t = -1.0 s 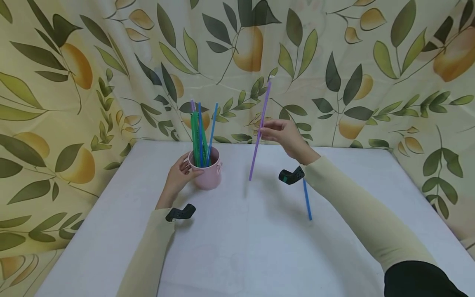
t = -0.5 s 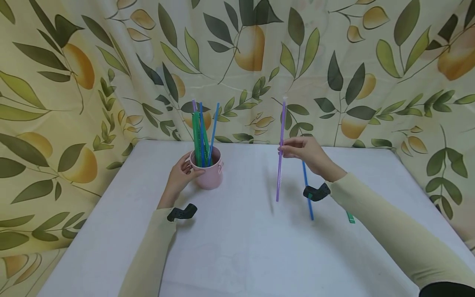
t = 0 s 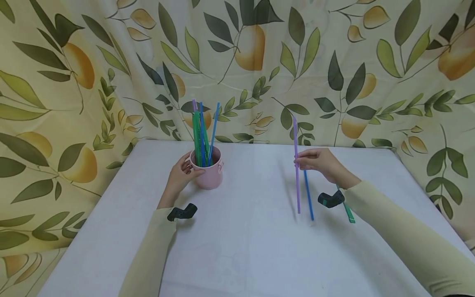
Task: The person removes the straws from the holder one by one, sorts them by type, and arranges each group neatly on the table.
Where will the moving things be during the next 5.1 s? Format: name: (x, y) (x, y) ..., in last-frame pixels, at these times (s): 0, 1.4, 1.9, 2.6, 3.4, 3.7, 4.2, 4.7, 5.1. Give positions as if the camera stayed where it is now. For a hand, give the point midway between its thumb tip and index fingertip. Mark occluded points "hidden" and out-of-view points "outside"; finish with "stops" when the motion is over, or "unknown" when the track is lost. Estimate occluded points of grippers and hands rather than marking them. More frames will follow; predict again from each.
purple straw: (297, 167) (292, 183) (291, 184) (279, 162) stops
right hand: (304, 159) (301, 173) (300, 174) (299, 172) (292, 156) (284, 151) (263, 139) (239, 129) (220, 131)

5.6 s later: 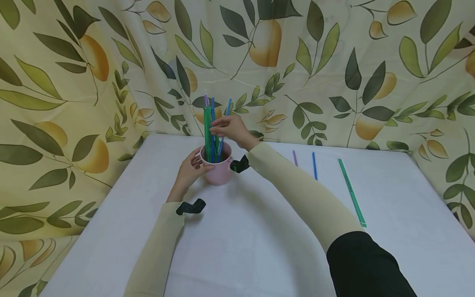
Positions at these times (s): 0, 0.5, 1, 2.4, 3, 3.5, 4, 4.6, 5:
green wrapped straw: (207, 134) (207, 134) (202, 135) (203, 136) (203, 130) (207, 120) (218, 111) (231, 115) (242, 126)
right hand: (220, 128) (214, 132) (210, 134) (211, 138) (212, 126) (214, 114) (226, 104) (237, 107) (247, 119)

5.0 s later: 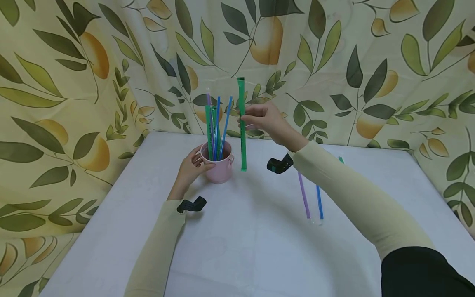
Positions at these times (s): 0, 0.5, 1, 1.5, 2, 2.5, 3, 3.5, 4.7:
green wrapped straw: (243, 125) (266, 139) (289, 146) (315, 151) (342, 161) (365, 173) (370, 182) (368, 186) (362, 190)
right hand: (248, 117) (271, 129) (293, 137) (320, 140) (347, 149) (368, 159) (371, 168) (371, 173) (364, 177)

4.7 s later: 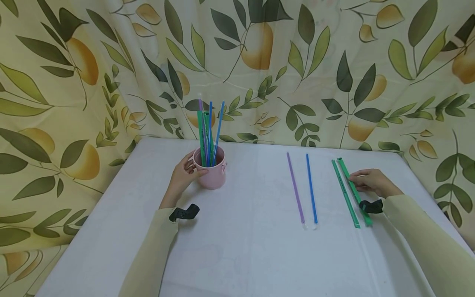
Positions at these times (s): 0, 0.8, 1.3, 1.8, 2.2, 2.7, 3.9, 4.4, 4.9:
right hand: (357, 180) (357, 179) (360, 178) (362, 171) (359, 163) (338, 145) (253, 127) (238, 126) (231, 130)

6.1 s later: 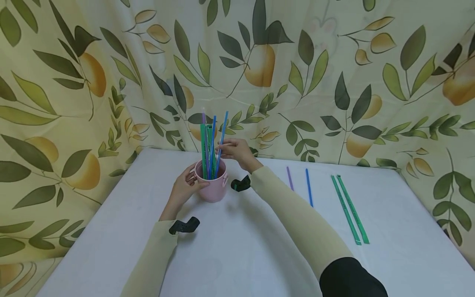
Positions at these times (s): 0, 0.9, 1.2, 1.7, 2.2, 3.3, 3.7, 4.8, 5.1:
blue straw: (222, 142) (224, 134) (225, 129) (235, 114) (253, 119) (304, 158) (311, 174) (312, 186) (310, 189)
right hand: (227, 145) (231, 132) (232, 123) (241, 110) (257, 114) (306, 149) (314, 162) (316, 175) (314, 177)

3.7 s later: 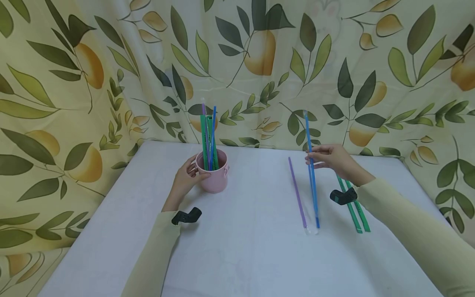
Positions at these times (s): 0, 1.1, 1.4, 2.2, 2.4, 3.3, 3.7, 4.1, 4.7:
blue straw: (312, 165) (311, 177) (309, 180) (309, 183) (308, 184) (297, 193) stops
right hand: (316, 153) (318, 166) (316, 168) (316, 173) (316, 176) (315, 173) (314, 164) (310, 159) (289, 146)

